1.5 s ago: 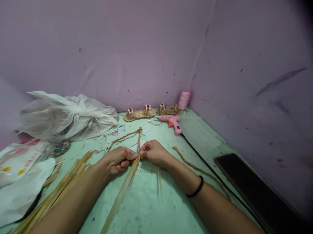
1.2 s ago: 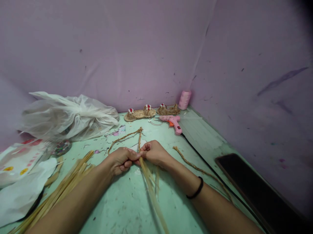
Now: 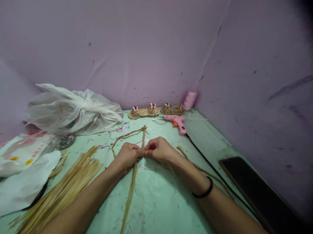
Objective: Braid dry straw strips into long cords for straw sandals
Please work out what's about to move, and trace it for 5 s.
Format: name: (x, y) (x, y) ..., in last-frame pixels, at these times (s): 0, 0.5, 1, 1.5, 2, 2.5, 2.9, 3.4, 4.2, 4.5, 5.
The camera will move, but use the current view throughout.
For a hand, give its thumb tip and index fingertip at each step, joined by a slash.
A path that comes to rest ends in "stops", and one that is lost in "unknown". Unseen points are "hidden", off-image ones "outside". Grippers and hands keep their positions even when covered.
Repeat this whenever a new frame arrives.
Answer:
left hand: (144, 154)/(143, 157) (142, 155)/(140, 156) (142, 154)/(142, 155) (140, 159)/(143, 158) (143, 159)/(143, 144) (147, 153)/(139, 143) (147, 152)/(140, 143) (145, 154)/(142, 154) (141, 155)/(140, 159) (142, 156)/(140, 158) (142, 156)/(142, 157)
right hand: (146, 154)/(146, 154) (143, 162)/(141, 163) (144, 153)/(143, 154) (144, 153)/(145, 154) (145, 155)/(143, 155) (146, 152)/(147, 151) (146, 153)/(148, 151) (143, 152)/(147, 152) (146, 156)/(145, 160) (142, 164)/(141, 169) (139, 154)/(142, 156)

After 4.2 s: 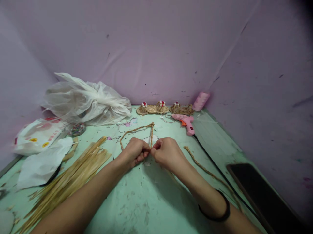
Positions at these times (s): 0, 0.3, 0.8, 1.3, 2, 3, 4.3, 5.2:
short braided straw cord: (212, 175) (212, 175) (212, 175) (212, 175) (212, 175) (212, 175) (227, 100) (198, 118)
left hand: (149, 150)/(147, 153) (150, 151)/(148, 152) (150, 150)/(149, 152) (146, 154)/(143, 160) (155, 149)/(154, 153) (149, 154)/(148, 157) (151, 155)/(145, 157) (147, 154)/(145, 161)
right hand: (153, 151)/(152, 154) (149, 158)/(148, 162) (147, 149)/(150, 151) (151, 149)/(151, 153) (151, 149)/(153, 151) (152, 160)/(150, 163) (219, 94)/(218, 90) (152, 154)/(152, 156)

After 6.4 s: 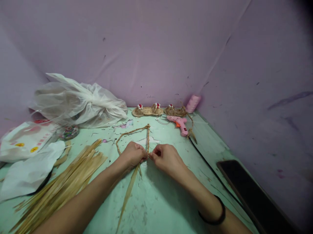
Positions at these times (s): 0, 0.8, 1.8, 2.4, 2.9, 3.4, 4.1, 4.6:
single dry straw strip: hidden hidden hidden hidden (137, 154) (177, 182) (184, 187) (181, 189)
right hand: (153, 155)/(153, 159) (149, 157)/(150, 164) (94, 165)/(100, 171) (76, 155)/(86, 153) (115, 117)/(122, 121) (157, 156)/(153, 154) (153, 158)/(150, 160) (153, 158)/(150, 160)

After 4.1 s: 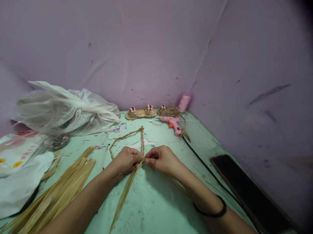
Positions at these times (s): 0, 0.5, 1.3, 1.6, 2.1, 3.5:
single dry straw strip: (179, 187) (177, 189) (173, 193) (167, 196) (162, 195) hidden
left hand: (144, 158)/(142, 163) (143, 161)/(141, 166) (144, 160)/(144, 164) (143, 159)/(142, 163) (141, 162)/(138, 169) (141, 161)/(142, 164)

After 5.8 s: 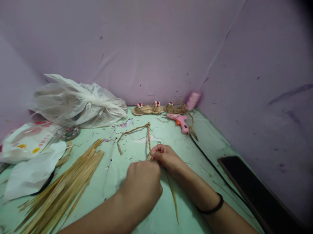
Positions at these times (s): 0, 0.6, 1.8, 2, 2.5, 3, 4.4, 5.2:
left hand: (155, 172)/(157, 173) (149, 158)/(148, 161) (153, 158)/(153, 160) (151, 158)/(151, 161) (150, 166)/(150, 170) unknown
right hand: (152, 156)/(153, 154) (150, 159)/(151, 155) (153, 155)/(152, 156) (153, 157)/(154, 158) (153, 159)/(155, 157) (154, 159)/(156, 157) (155, 167)/(153, 170) (154, 159)/(154, 161)

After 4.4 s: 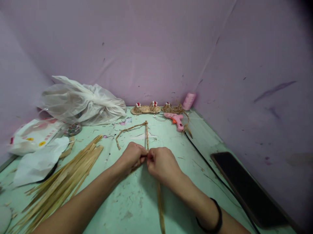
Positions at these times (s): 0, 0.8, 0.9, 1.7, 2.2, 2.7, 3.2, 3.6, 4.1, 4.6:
straw braid with loose strands: (148, 144) (146, 143) (146, 143) (146, 145) (147, 145) (147, 147) (146, 148) (146, 147) (146, 148) (145, 149)
left hand: (146, 155)/(144, 158) (145, 156)/(141, 158) (144, 155)/(139, 158) (148, 169)/(150, 167) (149, 154)/(150, 158) (149, 158)/(143, 159) (147, 158)/(142, 157) (146, 158)/(145, 158) (138, 157)/(140, 159) (77, 154)/(79, 155)
right hand: (149, 160)/(147, 163) (149, 153)/(149, 155) (148, 152)/(149, 154) (147, 154)/(148, 152) (148, 154)/(150, 155) (153, 157)/(151, 158) (149, 156)/(151, 161) (146, 157)/(147, 160) stops

